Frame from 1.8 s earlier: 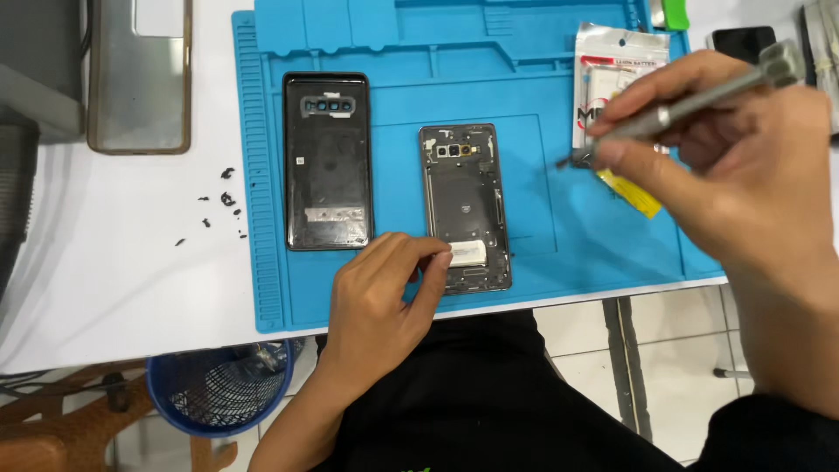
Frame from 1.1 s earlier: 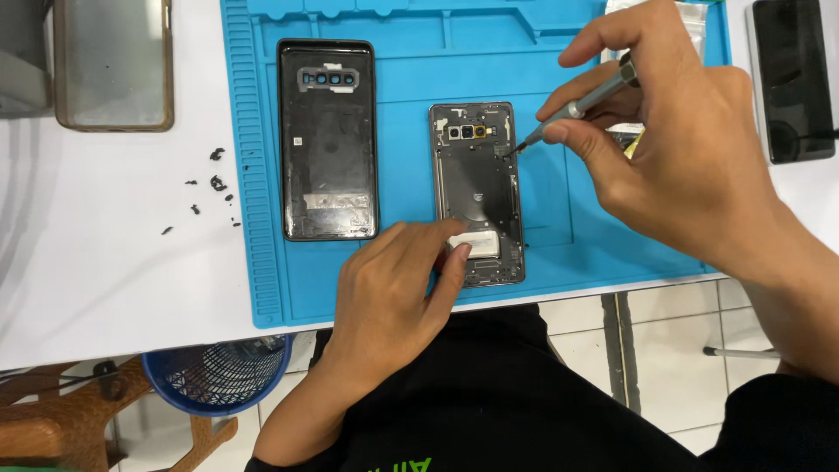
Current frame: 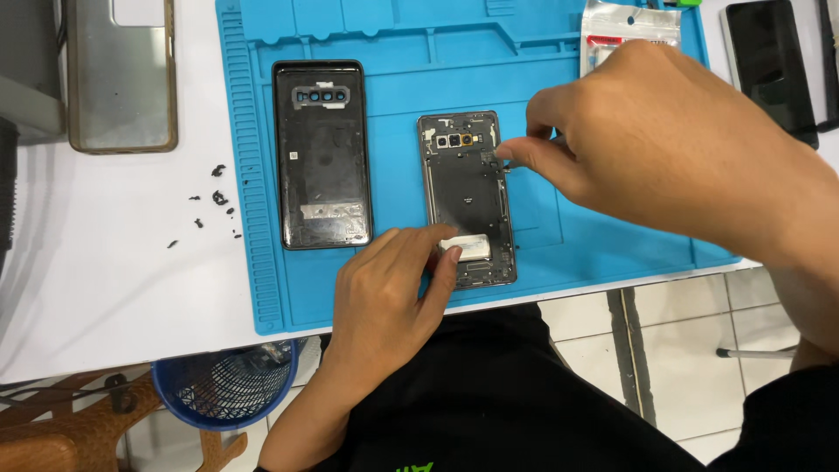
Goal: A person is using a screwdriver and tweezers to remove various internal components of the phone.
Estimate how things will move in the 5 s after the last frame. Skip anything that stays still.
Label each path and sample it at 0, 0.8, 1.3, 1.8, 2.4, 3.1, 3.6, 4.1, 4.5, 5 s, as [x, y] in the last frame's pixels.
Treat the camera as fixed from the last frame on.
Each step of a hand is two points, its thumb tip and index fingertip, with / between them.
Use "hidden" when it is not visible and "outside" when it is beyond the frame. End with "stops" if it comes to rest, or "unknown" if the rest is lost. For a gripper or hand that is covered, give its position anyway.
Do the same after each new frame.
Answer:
silver precision screwdriver: [553, 134] [540, 144] [552, 139] [566, 123] [561, 126] [560, 120] [546, 124] [565, 115] [539, 139] [553, 129]
left hand: [455, 251]/[454, 235] [469, 154]/[472, 159] [478, 152]/[472, 155] [466, 145]/[459, 156] [429, 146]/[457, 177] [370, 173]/[345, 180] [408, 214]/[404, 180] [420, 140]/[419, 135] [401, 149]/[412, 136] [396, 130]/[401, 125]
right hand: [509, 155]/[570, 146] [539, 158]/[557, 173] [547, 155]/[550, 168] [539, 151]/[550, 140] [545, 144]/[543, 146] [541, 136]/[542, 141] [513, 162]/[525, 125] [550, 137]/[546, 137] [531, 135]/[547, 136] [553, 153]/[518, 132]

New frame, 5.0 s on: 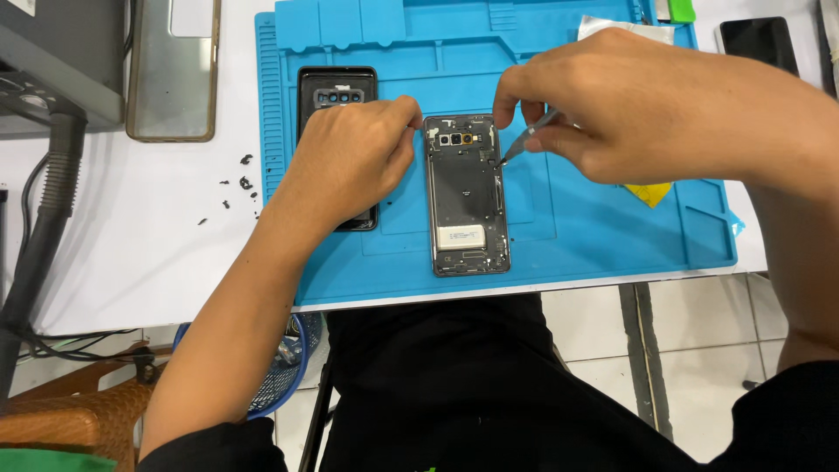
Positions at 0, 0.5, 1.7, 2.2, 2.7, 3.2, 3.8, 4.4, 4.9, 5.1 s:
silver precision screwdriver: [540, 125] [544, 122] [550, 116] [541, 128] [559, 118] [581, 104] [583, 109] [629, 118] [623, 118] [592, 127]
left hand: [403, 126]/[408, 122] [411, 131]/[415, 129] [413, 132]/[415, 132] [418, 136]/[422, 130] [420, 136]/[422, 134] [454, 168]/[455, 146] [451, 165]/[452, 147] [469, 144]/[481, 192] [487, 142]/[463, 137] [405, 121]/[360, 140]
right hand: [539, 146]/[510, 128] [501, 154]/[520, 126] [544, 136]/[513, 128] [538, 137]/[518, 129] [525, 151]/[529, 134] [549, 136]/[548, 127] [555, 136]/[548, 137] [622, 119]/[620, 109] [617, 121]/[615, 111] [578, 140]/[579, 134]

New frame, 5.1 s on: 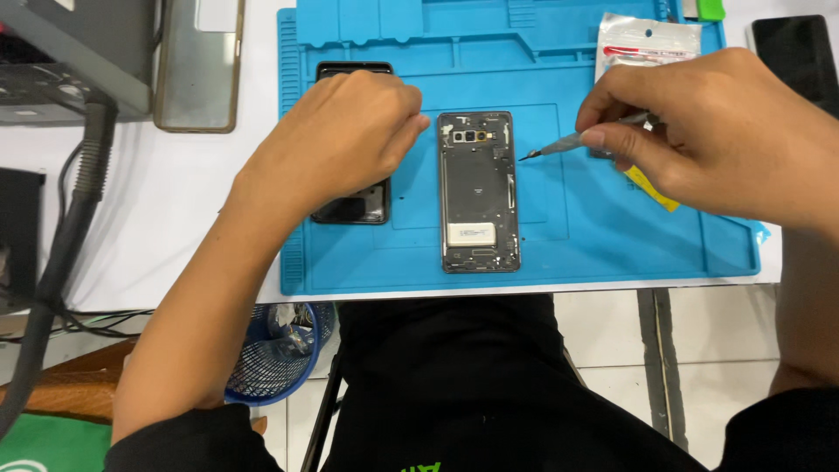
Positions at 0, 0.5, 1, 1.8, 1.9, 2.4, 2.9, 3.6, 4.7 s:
silver precision screwdriver: [606, 130] [578, 116] [568, 109] [546, 80] [549, 71] [528, 125] [524, 122] [527, 128] [546, 95]
left hand: [417, 120]/[372, 138] [395, 135]/[396, 124] [480, 208]/[486, 200] [480, 206]/[490, 194] [479, 206]/[489, 194] [478, 204]/[489, 195] [480, 202]/[488, 195] [519, 134]/[529, 111] [441, 114]/[432, 87]
right hand: [590, 142]/[592, 136] [559, 126]/[578, 115] [544, 119]/[559, 118] [501, 85]/[546, 94] [501, 80]/[548, 94] [522, 113]/[543, 114] [533, 102]/[543, 118] [517, 114]/[529, 106] [547, 114]/[540, 121]

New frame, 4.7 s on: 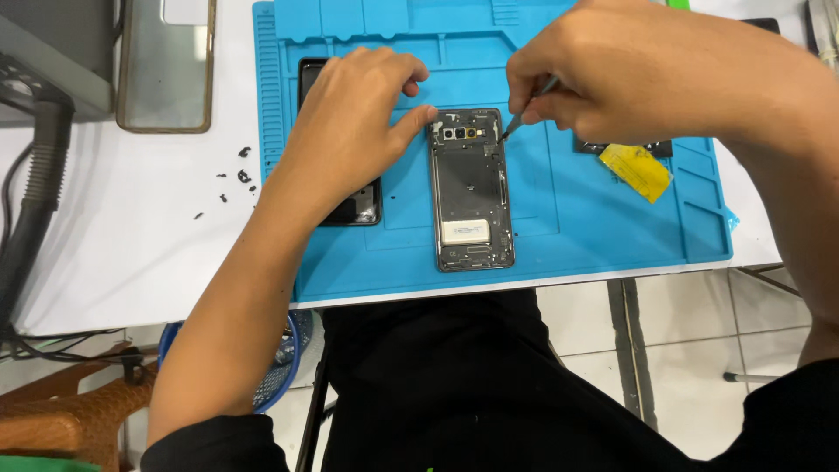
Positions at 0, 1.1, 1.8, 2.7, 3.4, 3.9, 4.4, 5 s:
silver precision screwdriver: [540, 92] [531, 104] [542, 91] [550, 89] [541, 101] [543, 101] [569, 77] [568, 90]
left hand: [433, 111]/[423, 84] [382, 109]/[407, 85] [385, 111]/[407, 84] [384, 112]/[408, 85] [385, 112]/[407, 87] [387, 111]/[408, 90] [431, 116]/[440, 86] [458, 146]/[460, 124]
right hand: [542, 110]/[534, 117] [530, 103]/[519, 101] [522, 127]/[509, 90] [527, 123]/[512, 89] [547, 100]/[520, 100] [544, 99]/[534, 95] [577, 87]/[551, 86] [564, 96]/[550, 105]

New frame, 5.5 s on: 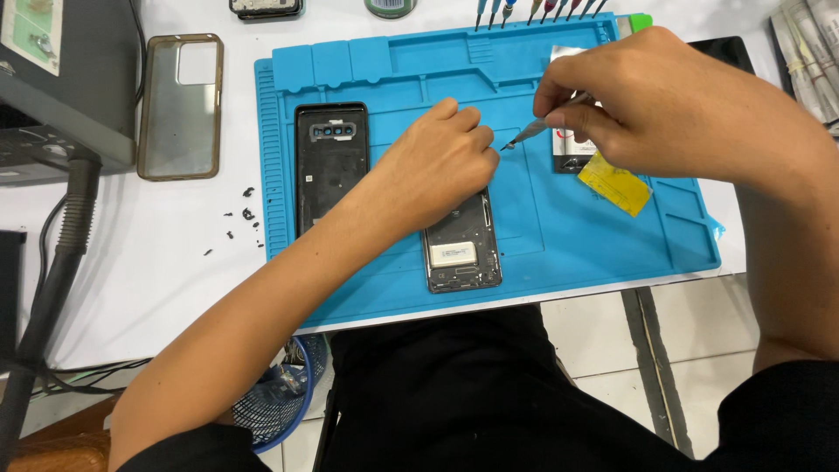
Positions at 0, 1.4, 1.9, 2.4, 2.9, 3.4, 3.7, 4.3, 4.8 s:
silver precision screwdriver: [554, 115] [544, 130] [526, 146] [515, 143] [478, 167] [480, 165] [484, 153] [496, 140] [496, 141]
left hand: [462, 147]/[454, 182] [356, 164]/[319, 176] [371, 182]/[348, 190] [439, 218]/[412, 185] [439, 218]/[412, 187] [438, 220]/[413, 188] [438, 219]/[414, 185] [432, 219]/[405, 193] [433, 220]/[405, 193]
right hand: [555, 119]/[549, 116] [538, 142]/[536, 133] [520, 154]/[523, 156] [507, 148]/[507, 154] [479, 158]/[503, 161] [473, 157]/[530, 162] [470, 166]/[498, 163] [490, 161]/[480, 154] [504, 147]/[483, 151]

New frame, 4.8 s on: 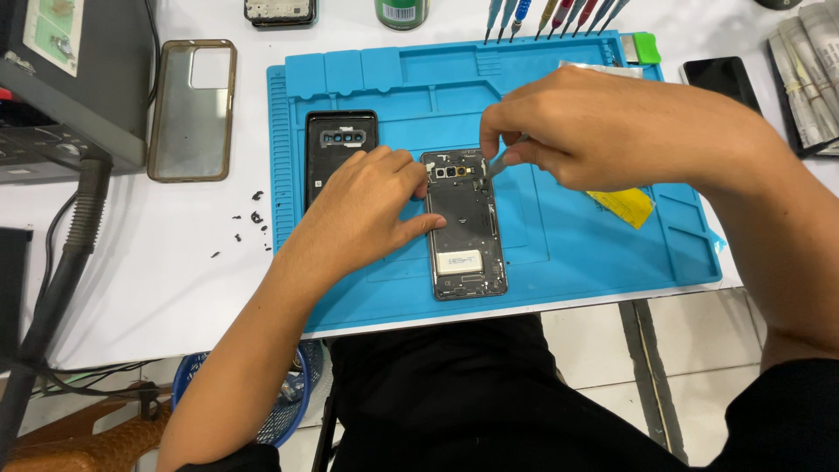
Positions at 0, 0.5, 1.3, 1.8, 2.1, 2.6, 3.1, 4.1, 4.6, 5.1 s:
silver precision screwdriver: [510, 151] [505, 160] [514, 146] [511, 154] [511, 155] [513, 157] [521, 156] [522, 183] stops
left hand: [443, 227]/[416, 200] [443, 226]/[416, 199] [444, 225]/[417, 198] [444, 225]/[417, 198] [444, 225]/[417, 198] [444, 225]/[417, 198] [445, 223]/[416, 198] [444, 215]/[422, 189] stops
right hand: [518, 156]/[496, 160] [498, 152]/[501, 157] [505, 168]/[492, 154] [520, 154]/[497, 159] [523, 157]/[494, 160] [517, 159]/[498, 163] [525, 164]/[515, 169] [551, 182]/[526, 177] stops

